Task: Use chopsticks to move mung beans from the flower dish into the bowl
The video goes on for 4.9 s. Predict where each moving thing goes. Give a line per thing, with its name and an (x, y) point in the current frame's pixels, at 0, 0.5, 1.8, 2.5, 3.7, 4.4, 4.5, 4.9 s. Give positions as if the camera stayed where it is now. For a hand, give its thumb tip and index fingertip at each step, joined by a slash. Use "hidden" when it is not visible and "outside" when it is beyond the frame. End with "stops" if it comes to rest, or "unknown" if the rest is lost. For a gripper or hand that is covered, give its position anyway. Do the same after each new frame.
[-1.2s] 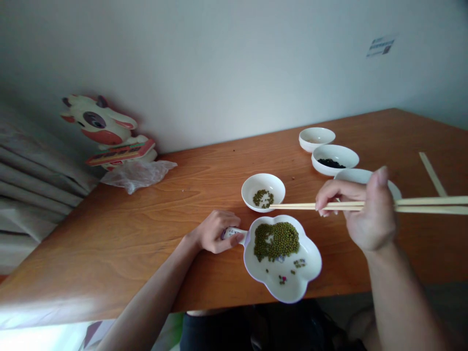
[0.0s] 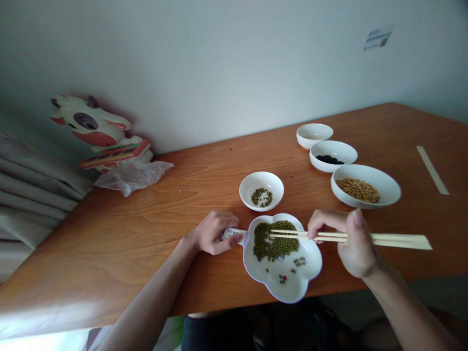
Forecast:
pair of wooden chopsticks: (350, 238) (348, 236) (361, 192) (341, 195) (319, 232) (317, 237) (318, 237) (321, 238)
left hand: (241, 237)/(230, 240) (240, 237)/(231, 240) (236, 222)/(227, 228) (234, 219)/(225, 229) (235, 216)/(232, 231) stops
right hand: (351, 212)/(314, 245) (351, 210)/(313, 246) (399, 152)/(326, 196) (392, 154)/(325, 202) (350, 206)/(305, 243) (347, 213)/(305, 247) stops

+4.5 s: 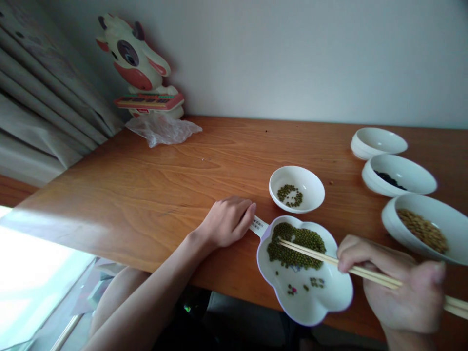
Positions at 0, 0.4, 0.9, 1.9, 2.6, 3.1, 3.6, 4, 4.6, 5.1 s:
pair of wooden chopsticks: (373, 276) (379, 279) (378, 279) (398, 248) (411, 276) (414, 280) (421, 285) (419, 282) (406, 278) (434, 286)
right hand: (453, 270)/(346, 279) (450, 268)/(345, 280) (415, 257)/(335, 276) outside/(378, 241) (460, 251)/(358, 268) (452, 256)/(356, 272) (442, 257)/(358, 275) outside/(357, 271) (435, 254)/(349, 268) outside/(365, 270)

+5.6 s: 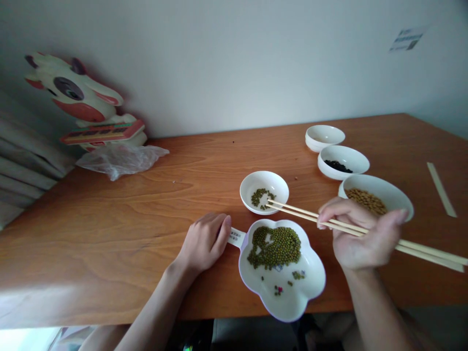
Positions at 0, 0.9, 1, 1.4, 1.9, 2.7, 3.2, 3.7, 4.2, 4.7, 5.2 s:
pair of wooden chopsticks: (366, 233) (361, 257) (361, 257) (356, 256) (355, 256) (363, 237) (364, 236) (353, 246) (350, 246) (366, 245) (381, 187)
left hand: (230, 221)/(223, 238) (230, 221)/(222, 238) (230, 222)/(222, 238) (229, 222)/(223, 238) (230, 222)/(223, 238) (230, 221)/(223, 238) (230, 222)/(223, 238) (230, 221)/(222, 238) (230, 222)/(222, 238) (230, 222)/(223, 238) (248, 229)/(234, 244)
right hand: (410, 209)/(323, 224) (374, 238)/(322, 261) (373, 237)/(322, 261) (363, 236)/(318, 262) (362, 236)/(317, 262) (409, 211)/(331, 241) (401, 207)/(327, 241) (364, 221)/(318, 252) (358, 222)/(316, 253) (386, 214)/(327, 251) (417, 138)/(330, 191)

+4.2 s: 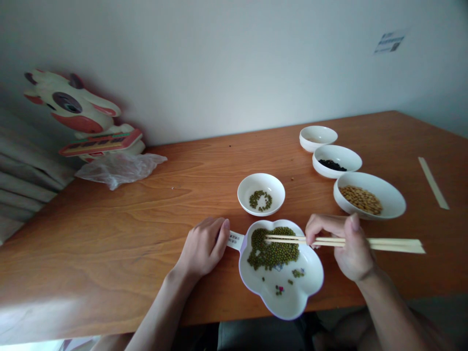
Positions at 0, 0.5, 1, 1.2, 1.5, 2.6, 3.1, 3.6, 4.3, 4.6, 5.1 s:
pair of wooden chopsticks: (344, 242) (357, 240) (367, 183) (356, 187) (331, 220) (355, 236) (345, 242) (315, 243) (299, 251) stops
left hand: (229, 225)/(222, 241) (229, 225)/(222, 241) (246, 231)/(234, 247) (247, 238)/(235, 249) (240, 234)/(231, 238) (232, 224)/(224, 237) stops
right hand: (350, 218)/(313, 251) (375, 209)/(323, 248) (395, 137)/(322, 189) (384, 149)/(316, 191) (398, 185)/(323, 228) (418, 203)/(358, 244) (354, 220)/(328, 254) (343, 210)/(306, 261) (320, 229)/(295, 269) (324, 242)/(295, 275) (318, 231)/(292, 272)

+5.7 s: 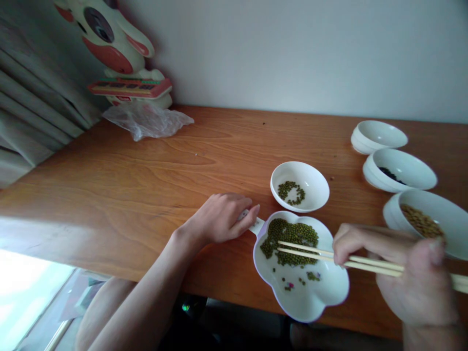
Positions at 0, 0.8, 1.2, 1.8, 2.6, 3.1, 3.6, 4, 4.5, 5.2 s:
pair of wooden chopsticks: (373, 265) (372, 266) (371, 266) (372, 264) (373, 266) (407, 237) (423, 258) (404, 256) (408, 256) (409, 260)
right hand: (444, 246)/(342, 274) (417, 246)/(335, 274) (431, 247)/(340, 276) (433, 247)/(343, 274) (423, 245)/(339, 274) outside/(396, 241) outside/(359, 253) (395, 223)/(338, 251) (400, 226)/(336, 248) unknown

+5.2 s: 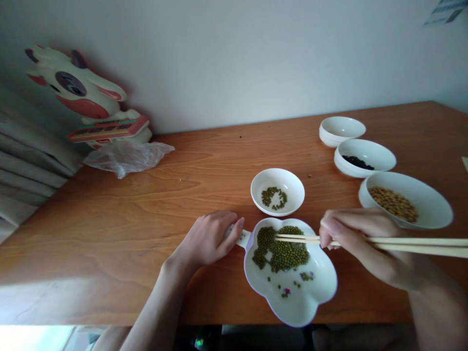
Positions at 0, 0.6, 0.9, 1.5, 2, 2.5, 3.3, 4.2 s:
pair of wooden chopsticks: (370, 243) (371, 245) (373, 244) (384, 240) (365, 228) (374, 231) (378, 236) (388, 241)

